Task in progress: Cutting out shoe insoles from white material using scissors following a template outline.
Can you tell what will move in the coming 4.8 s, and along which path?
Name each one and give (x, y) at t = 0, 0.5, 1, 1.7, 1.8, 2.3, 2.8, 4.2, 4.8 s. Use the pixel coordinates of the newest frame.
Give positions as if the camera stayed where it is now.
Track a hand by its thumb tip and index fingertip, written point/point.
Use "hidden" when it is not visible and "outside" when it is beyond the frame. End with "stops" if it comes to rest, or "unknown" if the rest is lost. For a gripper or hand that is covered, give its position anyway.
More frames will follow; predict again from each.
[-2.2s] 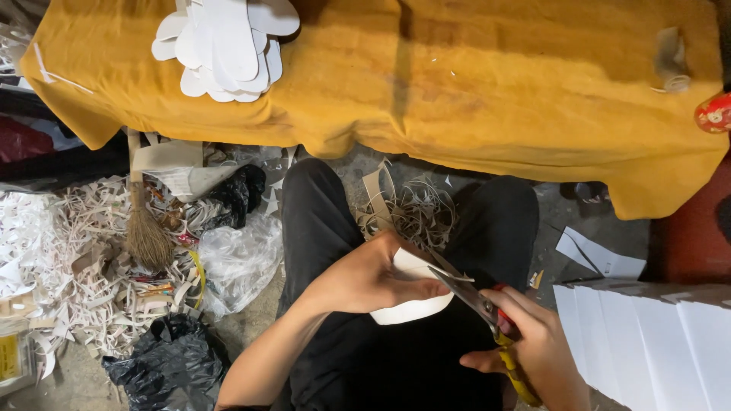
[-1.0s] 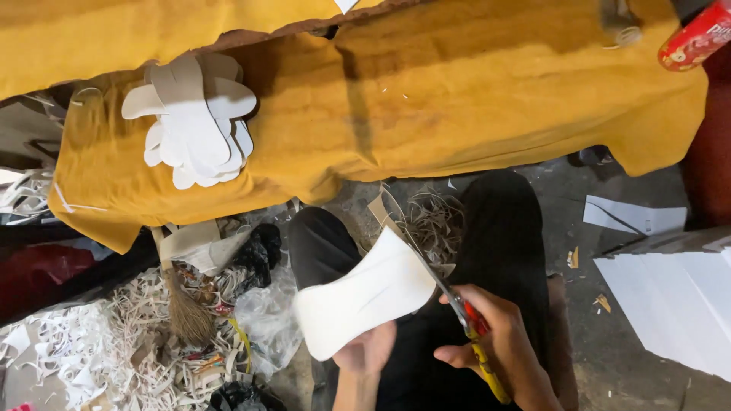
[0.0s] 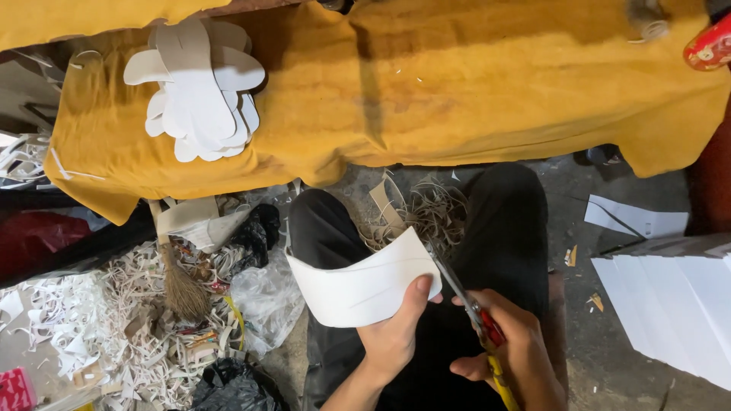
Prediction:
scissors with red and yellow handles: (476, 317) (467, 319) (470, 317) (474, 319) (470, 317) (476, 314) (476, 311) (493, 308) (498, 309)
white insole piece: (365, 288) (365, 281) (369, 282) (378, 272) (384, 273) (372, 276) (374, 272) (384, 255) (374, 251)
left hand: (425, 277)/(436, 293) (418, 264)/(433, 287) (423, 264)/(438, 286) (422, 259)/(434, 280) (422, 261)/(425, 257) (426, 256)/(440, 286) (432, 258)/(443, 288) (439, 272)/(444, 269) (430, 288)/(431, 291)
right hand: (442, 361)/(456, 306) (433, 360)/(448, 310) (435, 351)/(454, 300) (438, 346)/(455, 305) (440, 350)/(452, 316) (446, 344)/(460, 308) (446, 342)/(458, 306) (462, 339)/(476, 309) (490, 345)/(482, 312)

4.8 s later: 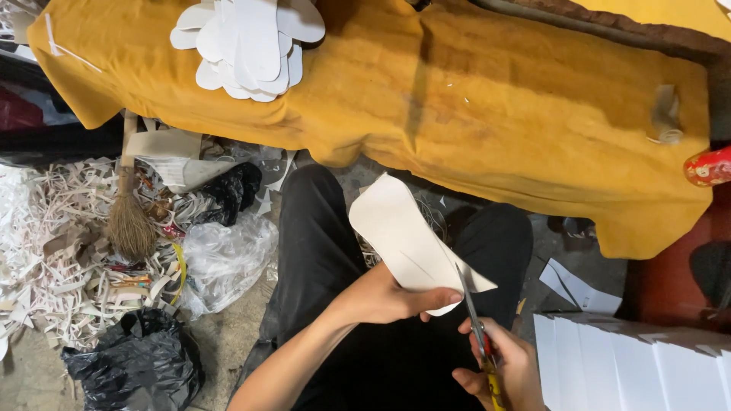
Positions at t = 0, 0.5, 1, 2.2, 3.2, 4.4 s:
scissors with red and yellow handles: (479, 336) (470, 332) (465, 332) (453, 341) stops
white insole piece: (407, 244) (398, 224) (397, 213) (418, 228) (411, 208) (419, 225)
left hand: (457, 296)/(451, 300) (430, 248)/(402, 279) (433, 253)/(416, 276) (432, 246)/(411, 274) (442, 255)/(416, 288) (448, 250)/(441, 258)
right hand: (462, 367)/(464, 334) (442, 359)/(458, 344) (438, 359)/(452, 342) (425, 364)/(434, 342) (427, 367)/(428, 343) (434, 367)/(437, 341)

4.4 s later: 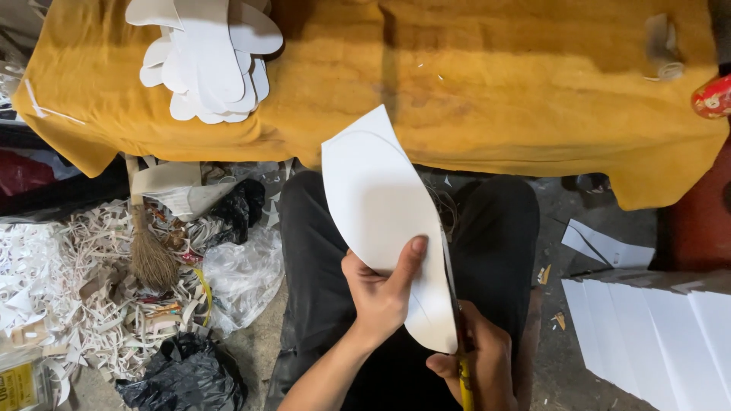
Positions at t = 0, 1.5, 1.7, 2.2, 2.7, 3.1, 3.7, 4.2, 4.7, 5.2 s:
scissors with red and yellow handles: (459, 331) (477, 317) (471, 325) (467, 329) (468, 330) (470, 332) (473, 329) (474, 329) (475, 326) (480, 327)
white insole piece: (388, 223) (417, 285) (405, 282) (402, 280) (406, 277) (413, 291) (419, 301) (406, 304) (398, 307) (393, 316)
left hand: (420, 243)/(417, 252) (431, 305)/(422, 307) (414, 280)/(391, 308) (413, 280)/(390, 309) (413, 278)/(387, 309) (418, 281)/(388, 317) (423, 282)/(394, 314) (417, 276)/(393, 308) (420, 285)/(382, 311) (425, 291)/(395, 308)
right hand: (433, 360)/(441, 330) (456, 344)/(447, 316) (445, 337)/(442, 320) (454, 369)/(446, 338) (451, 361)/(451, 341) (448, 365)/(461, 350) (447, 363)/(472, 348) (453, 367)/(462, 334) (455, 371)/(460, 332) (461, 372)/(466, 326)

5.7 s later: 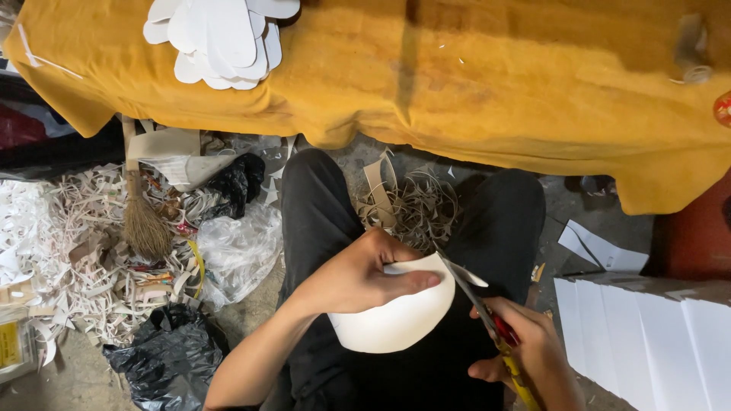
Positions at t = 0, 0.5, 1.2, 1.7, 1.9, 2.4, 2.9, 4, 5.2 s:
scissors with red and yellow handles: (491, 322) (493, 318) (470, 303) (470, 307) (469, 306) (476, 309) (478, 310) (480, 271) hidden
white insole piece: (395, 308) (402, 293) (392, 266) (356, 266) (363, 264) (355, 266) (358, 257) (270, 175) outside
left hand: (442, 281)/(386, 287) (404, 281)/(394, 291) (448, 293)/(454, 284) (442, 258)/(442, 294) (439, 259)/(440, 295) (442, 272)/(422, 283) (438, 271)/(421, 278) (330, 169)/(330, 154) outside
right hand: (461, 366)/(475, 319) (462, 358)/(479, 317) (440, 330)/(450, 303) (439, 343)/(450, 302) (439, 342)/(450, 308) (450, 347)/(458, 306) (452, 351)/(460, 310) (473, 269)/(454, 271) unknown

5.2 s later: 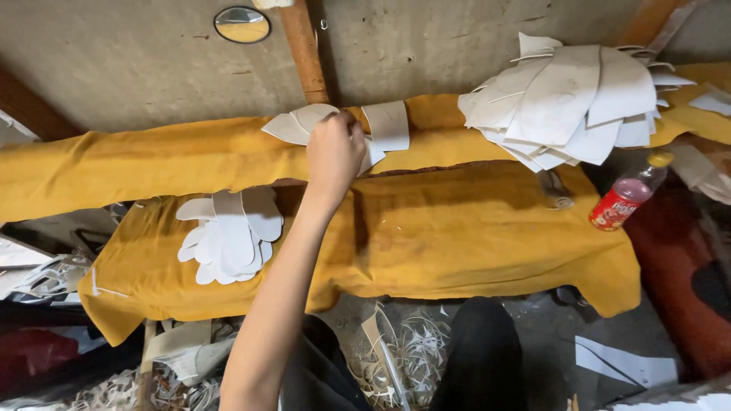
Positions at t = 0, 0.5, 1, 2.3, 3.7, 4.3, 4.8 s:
scissors with red and yellow handles: hidden hidden (436, 392) outside outside outside outside
white insole piece: (387, 124) (354, 88) (378, 288) outside outside outside outside
left hand: (358, 127)/(353, 129) (392, 103)/(376, 92) (370, 357)/(371, 322) (334, 407)/(334, 410) (346, 409)/(347, 407) outside (344, 407)/outside

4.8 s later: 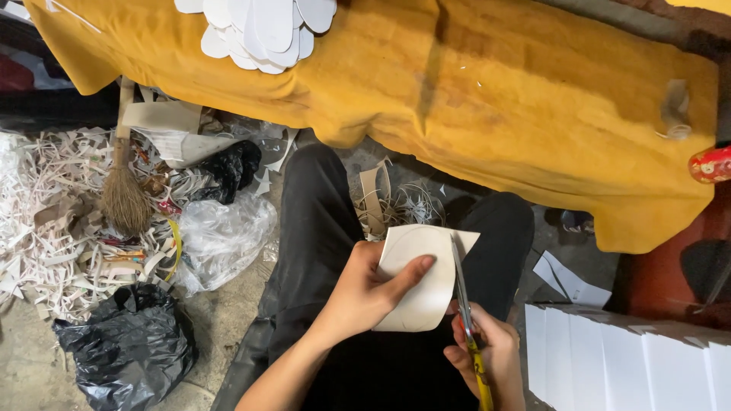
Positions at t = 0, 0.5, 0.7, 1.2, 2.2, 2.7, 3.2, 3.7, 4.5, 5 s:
scissors with red and yellow handles: (466, 320) (470, 321) (473, 323) (477, 324) (485, 328) (487, 318) (455, 305) (458, 309) stops
white insole piece: (419, 276) (425, 291) (425, 291) (418, 300) (393, 314) (387, 282) (392, 235) (359, 258) (356, 241) (347, 229)
left hand: (431, 258)/(411, 284) (438, 276)/(414, 299) (440, 271)/(416, 294) (442, 282)/(403, 297) (446, 295)/(386, 286) (317, 215)/(364, 250) (419, 299)/(426, 246) (439, 258)/(442, 292) (438, 269)/(428, 296) (428, 260)/(415, 262)
right hand: (438, 337)/(446, 318) (446, 348)/(454, 332) (449, 351)/(450, 320) (441, 360)/(457, 318) (458, 375)/(466, 324) (458, 354)/(468, 315) (427, 335)/(435, 302) (442, 355)/(436, 309) (444, 350)/(444, 311) (445, 354)/(438, 306)

